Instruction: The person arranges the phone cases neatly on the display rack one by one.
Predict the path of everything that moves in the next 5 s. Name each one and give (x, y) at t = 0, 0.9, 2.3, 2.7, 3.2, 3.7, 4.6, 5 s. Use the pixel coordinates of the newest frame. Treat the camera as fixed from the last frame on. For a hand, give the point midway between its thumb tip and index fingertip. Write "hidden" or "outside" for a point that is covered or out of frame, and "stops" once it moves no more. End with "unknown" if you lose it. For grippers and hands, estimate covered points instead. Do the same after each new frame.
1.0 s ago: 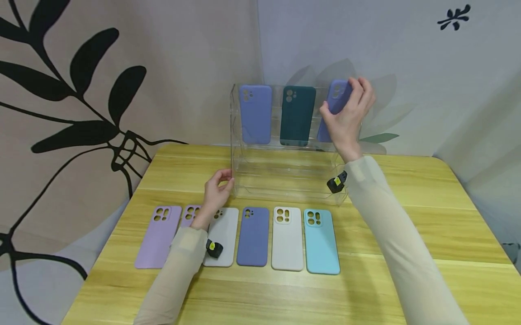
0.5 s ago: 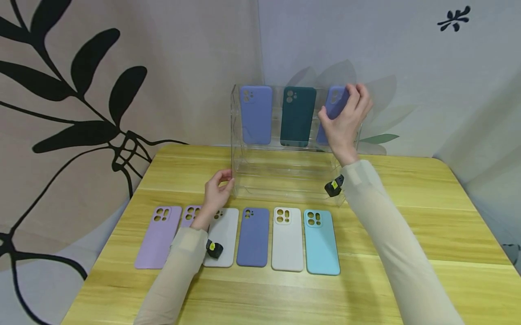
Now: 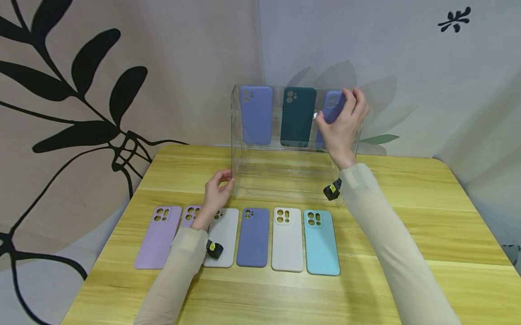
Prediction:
right hand: (328, 100) (335, 104) (348, 151) (341, 169) (330, 191) (318, 212) (307, 223) (307, 221)

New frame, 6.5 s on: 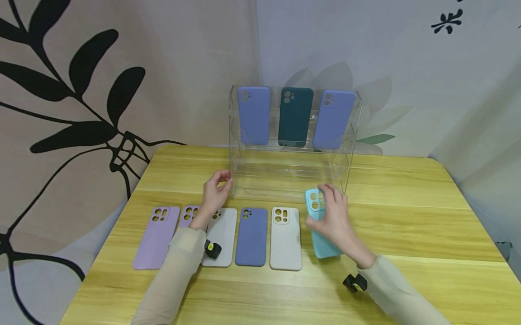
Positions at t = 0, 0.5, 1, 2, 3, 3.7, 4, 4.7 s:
light turquoise phone case: (323, 224) (321, 210) (313, 191) (281, 147) (262, 138) (254, 144) stops
right hand: (310, 201) (308, 186) (302, 167) (272, 124) (254, 119) (244, 126) stops

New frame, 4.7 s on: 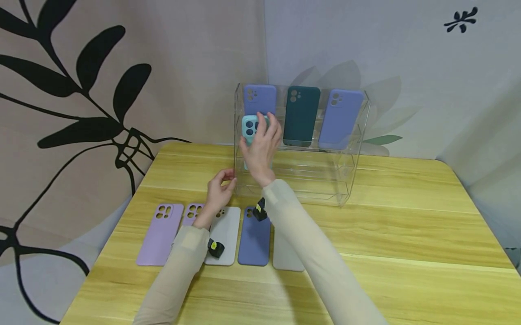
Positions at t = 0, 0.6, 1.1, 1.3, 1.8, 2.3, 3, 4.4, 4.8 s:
left hand: (231, 175) (231, 175) (231, 176) (231, 175) (232, 174) (232, 175) (231, 175) (217, 181) (191, 194)
right hand: (245, 124) (248, 124) (258, 125) (266, 126) (287, 134) (320, 146) (354, 154) stops

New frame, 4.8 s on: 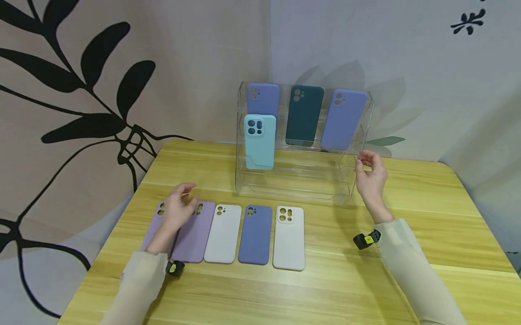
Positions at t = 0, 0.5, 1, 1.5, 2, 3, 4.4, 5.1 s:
lilac phone case: (160, 231) (160, 231) (160, 231) (162, 231) (164, 222) (198, 202) (278, 165) (302, 137)
left hand: (192, 192) (171, 203) (169, 207) (169, 210) (173, 199) (206, 179) (284, 144) (305, 117)

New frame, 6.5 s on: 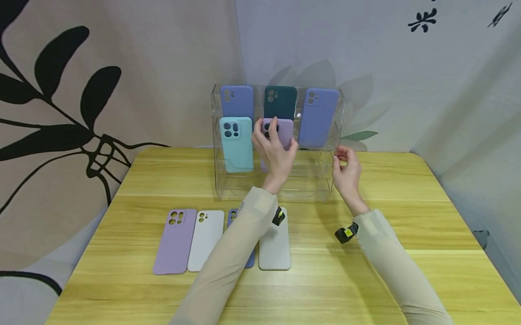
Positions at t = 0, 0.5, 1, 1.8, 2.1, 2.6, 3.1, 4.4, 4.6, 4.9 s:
left hand: (280, 127) (281, 127) (280, 126) (249, 146) (230, 158) (204, 178) (188, 197) (181, 217) stops

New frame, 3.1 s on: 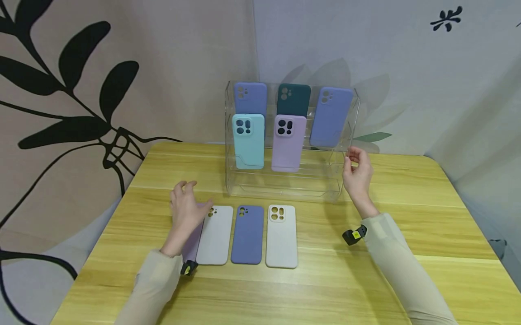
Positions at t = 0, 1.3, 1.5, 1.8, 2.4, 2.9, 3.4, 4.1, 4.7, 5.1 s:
lilac phone case: (190, 237) (185, 234) (184, 235) (184, 233) (200, 223) (218, 214) (239, 209) (275, 193) (315, 161) (327, 136)
left hand: (198, 192) (191, 211) (191, 213) (190, 209) (205, 198) (224, 190) (248, 187) (284, 176) (322, 142) (334, 117)

